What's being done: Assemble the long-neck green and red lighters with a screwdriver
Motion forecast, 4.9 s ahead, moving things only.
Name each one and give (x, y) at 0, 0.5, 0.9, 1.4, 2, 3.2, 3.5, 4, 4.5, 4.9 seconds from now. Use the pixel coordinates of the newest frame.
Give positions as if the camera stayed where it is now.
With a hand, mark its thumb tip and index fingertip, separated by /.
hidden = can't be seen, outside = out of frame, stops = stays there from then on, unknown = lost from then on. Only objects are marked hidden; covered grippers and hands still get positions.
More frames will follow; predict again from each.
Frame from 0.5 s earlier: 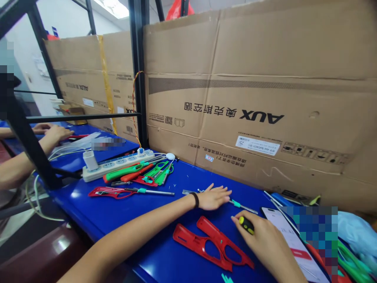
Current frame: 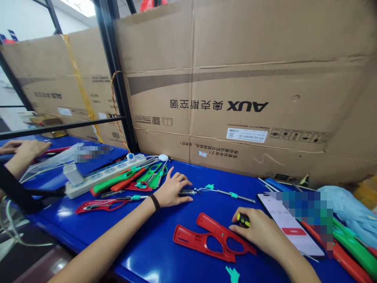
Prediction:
black and yellow screwdriver: (244, 220) (241, 216) (235, 228) (239, 220) (242, 220) (236, 209) (241, 214) (248, 225) (245, 224) (240, 217)
red lighter handle half, hollow side up: (203, 243) (203, 243) (203, 243) (203, 243) (203, 243) (203, 243) (203, 243) (208, 244) (208, 221) (207, 213)
red lighter handle half, flat cover: (224, 233) (225, 217) (219, 209) (226, 208) (227, 212) (223, 215) (223, 215) (223, 215) (225, 210) (233, 200)
metal lighter neck with green collar and wires: (232, 195) (232, 195) (232, 195) (232, 195) (232, 195) (225, 202) (227, 204) (232, 221) (231, 219) (229, 212)
small green plastic piece: (209, 187) (209, 187) (209, 185) (195, 179) (181, 173) stops
left hand: (193, 199)/(193, 188) (203, 216)/(199, 213) (204, 200)/(212, 190) (196, 176)/(194, 178) (196, 198)/(200, 191) (202, 200)/(203, 199) (200, 199)/(207, 195) (206, 263)/(215, 238) (204, 227)/(214, 223) (201, 220)/(213, 215)
right hand: (235, 224)/(235, 224) (237, 215)/(237, 219) (226, 225)/(222, 226) (231, 217)/(228, 219) (236, 218)/(232, 216) (232, 206)/(229, 207) (234, 211)/(228, 208) (232, 227)/(232, 229) (236, 224)/(237, 226) (231, 215)/(228, 206)

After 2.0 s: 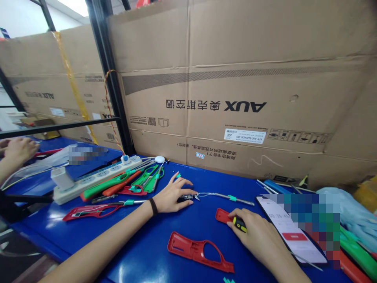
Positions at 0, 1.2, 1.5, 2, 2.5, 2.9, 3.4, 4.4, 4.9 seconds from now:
black and yellow screwdriver: (240, 225) (234, 213) (239, 218) (247, 231) (244, 229) (239, 222) (252, 218) (251, 221) (249, 222)
red lighter handle half, hollow side up: (199, 252) (199, 252) (199, 252) (205, 253) (205, 226) (204, 218) (202, 217) (204, 219) (204, 222)
red lighter handle half, flat cover: (224, 217) (221, 221) (221, 221) (221, 221) (223, 215) (231, 204) stops
metal lighter neck with green collar and wires: (232, 198) (222, 206) (224, 209) (229, 228) (229, 224) (226, 217) (228, 208) (233, 217) (233, 218)
left hand: (192, 202)/(197, 194) (198, 205)/(200, 204) (196, 204)/(204, 199) (202, 275)/(212, 246) (201, 234)/(211, 229) (198, 226)/(210, 221) (194, 207)/(199, 201) (200, 214)/(204, 213) (201, 215)/(204, 215)
right hand: (234, 222)/(230, 220) (230, 209)/(226, 211) (232, 215)/(226, 212) (230, 233)/(230, 236) (234, 229)/(235, 231) (229, 220)/(225, 210) (231, 213)/(230, 216) (236, 219)/(237, 223) (236, 220)/(236, 224)

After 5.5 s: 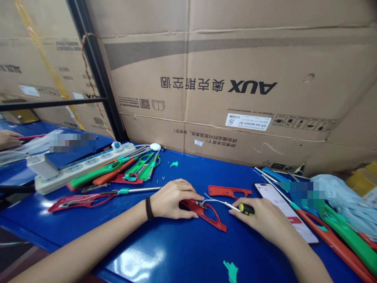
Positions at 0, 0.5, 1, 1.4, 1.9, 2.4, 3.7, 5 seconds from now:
black and yellow screwdriver: (247, 210) (246, 210) (247, 210) (246, 210) (248, 210) (252, 218) (238, 231) (219, 214)
metal lighter neck with green collar and wires: (232, 208) (232, 208) (230, 207) (227, 208) (227, 204) (226, 212) (238, 251) (231, 241)
left hand: (198, 219)/(204, 201) (199, 216)/(204, 208) (195, 212)/(204, 206) (194, 207)/(199, 202) (197, 210)/(200, 203) (198, 211)/(200, 203) (194, 201)/(202, 199) (199, 220)/(202, 203)
right hand: (234, 209)/(233, 211) (234, 208)/(233, 211) (232, 205)/(237, 215) (231, 212)/(234, 213) (228, 208)/(231, 210) (228, 215)/(231, 218) (225, 235)/(229, 243) (213, 211)/(206, 207)

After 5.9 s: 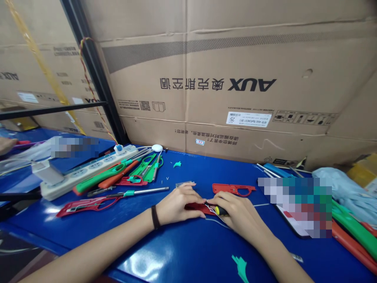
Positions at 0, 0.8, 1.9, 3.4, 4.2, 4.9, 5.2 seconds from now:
black and yellow screwdriver: (221, 211) (222, 212) (225, 209) (225, 207) (244, 212) (239, 210) (239, 209)
metal lighter neck with green collar and wires: hidden hidden (295, 246) (295, 246) (233, 224) (229, 213) (230, 213)
left hand: (207, 220)/(207, 205) (206, 221)/(209, 206) (205, 219)/(208, 203) (206, 219)/(208, 204) (204, 214)/(205, 206) (200, 210)/(202, 202) (201, 211)/(203, 203)
right hand: (220, 210)/(208, 203) (219, 210)/(209, 209) (217, 205)/(214, 208) (219, 205)/(213, 205) (229, 225)/(235, 218) (230, 213)/(226, 215) (230, 212)/(227, 214)

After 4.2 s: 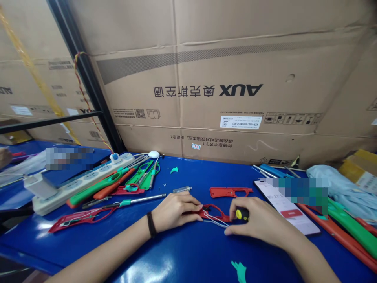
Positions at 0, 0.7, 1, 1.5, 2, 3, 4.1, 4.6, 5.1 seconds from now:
black and yellow screwdriver: (242, 215) (237, 213) (237, 211) (231, 216) (230, 216) (232, 214) (233, 215) (234, 215) (228, 210)
metal lighter neck with green collar and wires: (231, 227) (227, 217) (227, 217) (236, 220) (272, 222) (273, 219) (270, 216) (271, 217) (273, 218)
left hand: (203, 219)/(204, 211) (198, 216)/(200, 207) (199, 216)/(201, 208) (200, 217)/(203, 210) (203, 216)/(210, 211) (203, 214)/(210, 215) stops
right hand: (227, 229)/(233, 221) (228, 217)/(225, 219) (228, 215)/(225, 218) (220, 220)/(220, 218) (219, 217)/(220, 219) (224, 217)/(221, 218) (226, 218)/(221, 220) (225, 216)/(222, 219) (221, 214)/(219, 217)

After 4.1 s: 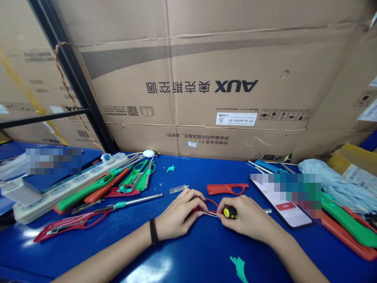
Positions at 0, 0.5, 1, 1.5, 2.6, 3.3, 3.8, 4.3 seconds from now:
black and yellow screwdriver: (230, 212) (232, 211) (225, 207) (227, 200) (228, 203) (227, 206) stops
metal lighter neck with green collar and wires: (267, 211) (268, 212) (270, 213) (230, 215) hidden hidden (264, 206) (263, 204)
right hand: (224, 215)/(219, 218) (223, 213)/(220, 216) (219, 212)/(217, 214) (220, 209)/(219, 214) (221, 210)/(218, 212) (218, 211)/(216, 216) (218, 211)/(214, 211) (220, 213)/(215, 212)

